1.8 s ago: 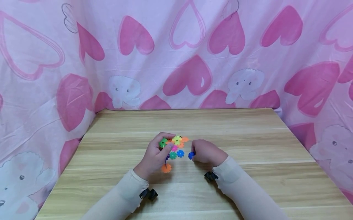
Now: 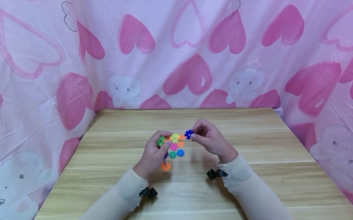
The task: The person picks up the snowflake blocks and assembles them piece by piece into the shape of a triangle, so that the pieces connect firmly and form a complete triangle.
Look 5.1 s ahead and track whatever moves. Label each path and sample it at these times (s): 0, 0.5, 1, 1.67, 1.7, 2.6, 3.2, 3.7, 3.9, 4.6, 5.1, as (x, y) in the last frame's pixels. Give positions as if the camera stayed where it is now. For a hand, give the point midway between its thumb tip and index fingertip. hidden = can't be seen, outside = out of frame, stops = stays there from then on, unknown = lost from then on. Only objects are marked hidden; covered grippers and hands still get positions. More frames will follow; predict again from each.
light blue snowflake block: (180, 153) (180, 153) (180, 153) (187, 157) (188, 157) (193, 131) (193, 134) (192, 137) (192, 135) (194, 135) (196, 135)
left hand: (173, 138) (172, 138) (171, 138) (171, 138) (171, 138) (166, 136) (167, 137) (168, 140) (168, 138) (167, 134) (160, 127)
right hand: (192, 135) (191, 134) (183, 150) (187, 160) (188, 160) (193, 133) (192, 136) (190, 138) (190, 137) (181, 141) (183, 134)

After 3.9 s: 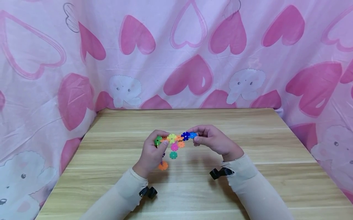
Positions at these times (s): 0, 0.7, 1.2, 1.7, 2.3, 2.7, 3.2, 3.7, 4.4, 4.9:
multicolored snowflake block assembly: (172, 138) (174, 138) (176, 135) (173, 142) (171, 156) (171, 159) (171, 159) (172, 160) (172, 161) (174, 164)
dark blue snowflake block: (186, 136) (189, 139) (191, 135) (186, 142) (184, 159) (184, 163) (185, 162) (185, 163) (185, 165) (186, 169)
light blue snowflake block: (193, 135) (195, 135) (196, 135) (194, 146) (191, 161) (190, 165) (191, 165) (192, 166) (191, 168) (192, 173)
green snowflake block: (173, 155) (173, 155) (173, 155) (173, 155) (173, 155) (173, 155) (187, 153) (190, 157) (182, 137) (179, 137)
left hand: (169, 139) (168, 134) (160, 127) (162, 129) (162, 127) (165, 128) (164, 129) (165, 130) (168, 132) (171, 136)
right hand: (190, 137) (182, 141) (184, 134) (180, 139) (177, 148) (178, 153) (187, 154) (190, 160) (182, 138) (178, 138)

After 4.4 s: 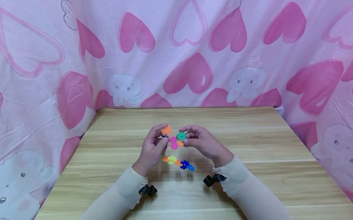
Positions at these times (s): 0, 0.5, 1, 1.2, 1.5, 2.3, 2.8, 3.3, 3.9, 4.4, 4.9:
dark blue snowflake block: (184, 164) (186, 168) (187, 174) (186, 174) (185, 174) (185, 172) (185, 165) (184, 163) stops
light blue snowflake block: (191, 167) (192, 173) (193, 178) (192, 178) (191, 179) (191, 176) (191, 169) (190, 167) stops
green snowflake block: (181, 136) (179, 137) (178, 138) (177, 138) (177, 138) (176, 137) (175, 135) stops
orange snowflake block: (180, 144) (180, 144) (180, 144) (180, 144) (180, 144) (180, 144) (180, 144) (181, 143) (188, 152) (190, 153) (184, 140)
right hand: (182, 137) (178, 138) (177, 139) (176, 140) (176, 139) (175, 139) (184, 136) (184, 151) (188, 156) (190, 157) (184, 141)

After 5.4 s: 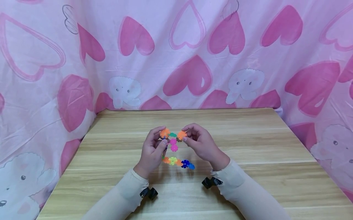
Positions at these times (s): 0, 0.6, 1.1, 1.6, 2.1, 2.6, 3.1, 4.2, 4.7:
multicolored snowflake block assembly: (173, 161) (175, 163) (175, 167) (176, 168) (174, 164) stops
green snowflake block: (173, 135) (173, 137) (171, 140) (172, 142) (167, 137) stops
orange snowflake block: (182, 135) (181, 137) (179, 140) (178, 141) (174, 137) stops
pink snowflake block: (174, 148) (174, 148) (174, 148) (174, 148) (174, 148) (174, 147) (187, 151) (187, 142) (183, 136)
left hand: (166, 135) (167, 136) (168, 140) (168, 141) (164, 136) stops
right hand: (183, 135) (181, 137) (179, 141) (178, 143) (182, 134) (177, 149) (186, 150) (187, 143) (183, 137)

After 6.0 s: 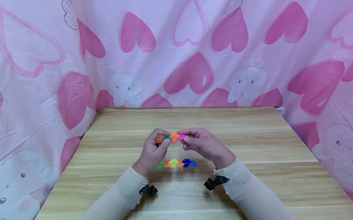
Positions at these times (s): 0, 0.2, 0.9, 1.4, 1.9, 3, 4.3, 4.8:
pink snowflake block: (181, 137) (180, 135) (180, 135) (181, 137) (182, 137) (179, 136) (179, 136) (176, 132)
brown snowflake block: (181, 137) (181, 137) (182, 141) (189, 148) (192, 153) (187, 134) (186, 135) (183, 131)
right hand: (181, 136) (183, 132) (183, 141) (189, 151) (193, 156) (190, 134) (187, 135) (184, 133)

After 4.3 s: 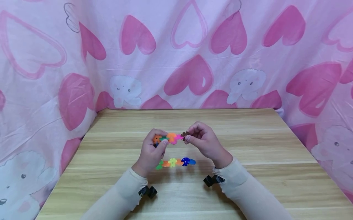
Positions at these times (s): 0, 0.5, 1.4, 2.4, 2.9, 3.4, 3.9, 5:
green snowflake block: (164, 139) (162, 136) (161, 135) (160, 135) (160, 135) (161, 137) (161, 137) (158, 133)
orange snowflake block: (172, 137) (168, 134) (168, 134) (167, 133) (167, 133) (168, 135) (168, 136) (165, 131)
pink snowflake block: (179, 137) (175, 133) (176, 134) (174, 132) (175, 133) (176, 135) (176, 135) (172, 131)
brown snowflake block: (185, 136) (182, 132) (182, 132) (181, 131) (182, 132) (183, 134) (183, 134) (179, 130)
pink snowflake block: (174, 142) (174, 142) (178, 143) (191, 130) (191, 131) (191, 133) (191, 133) (188, 128)
left hand: (167, 139) (164, 136) (163, 135) (161, 134) (162, 135) (164, 137) (164, 137) (160, 133)
right hand: (187, 136) (184, 134) (179, 147) (190, 131) (191, 132) (190, 135) (188, 135) (175, 136)

